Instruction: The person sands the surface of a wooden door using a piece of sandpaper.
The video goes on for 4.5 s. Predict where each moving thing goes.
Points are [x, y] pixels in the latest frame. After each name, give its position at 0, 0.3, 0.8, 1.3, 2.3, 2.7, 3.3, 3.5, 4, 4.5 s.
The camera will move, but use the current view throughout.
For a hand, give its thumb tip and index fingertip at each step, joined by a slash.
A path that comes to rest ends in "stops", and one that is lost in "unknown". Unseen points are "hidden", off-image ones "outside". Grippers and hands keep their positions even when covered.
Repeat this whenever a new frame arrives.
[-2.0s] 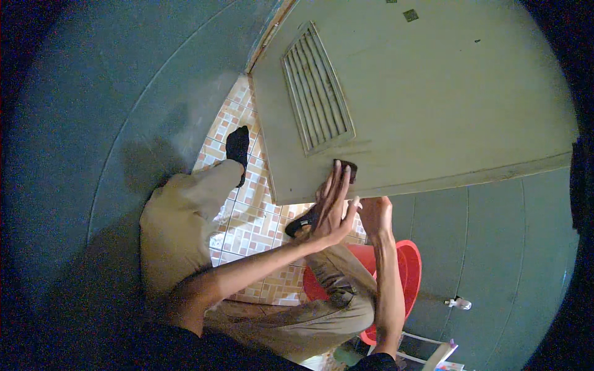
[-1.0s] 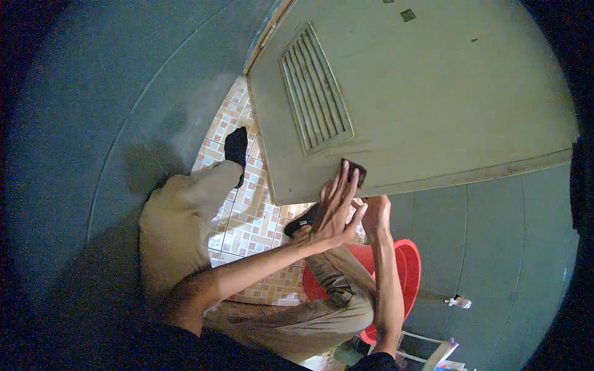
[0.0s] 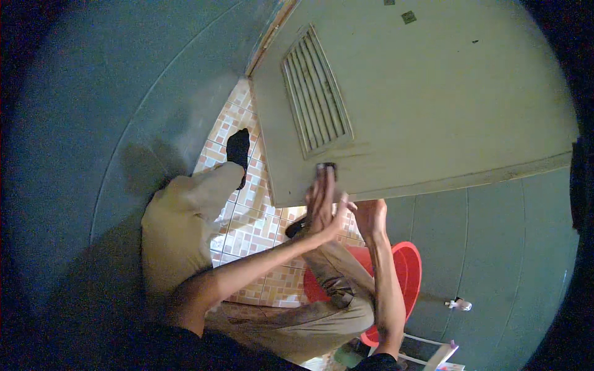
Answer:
dark brown piece of sandpaper: [328, 172] [336, 172] [355, 178] [354, 176] [351, 174] [355, 176] [320, 173] [350, 173] [362, 179] [333, 171]
left hand: [348, 200]/[330, 169] [349, 200]/[332, 169] [361, 210]/[350, 173] unknown

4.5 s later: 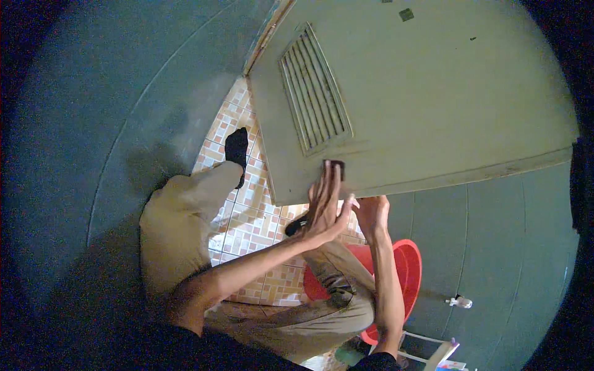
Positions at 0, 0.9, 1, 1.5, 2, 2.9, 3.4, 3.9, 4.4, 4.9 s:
dark brown piece of sandpaper: [334, 170] [340, 172] [351, 172] [341, 172] [329, 168] [346, 171] [354, 174] [347, 169] [345, 166] [312, 167]
left hand: [355, 200]/[339, 165] [352, 200]/[336, 168] [360, 205]/[346, 168] [354, 201]/[339, 168] [350, 194]/[330, 165] [356, 203]/[342, 169] [359, 204]/[346, 168] [355, 201]/[341, 165] [357, 200]/[344, 163] [333, 188]/[317, 163]

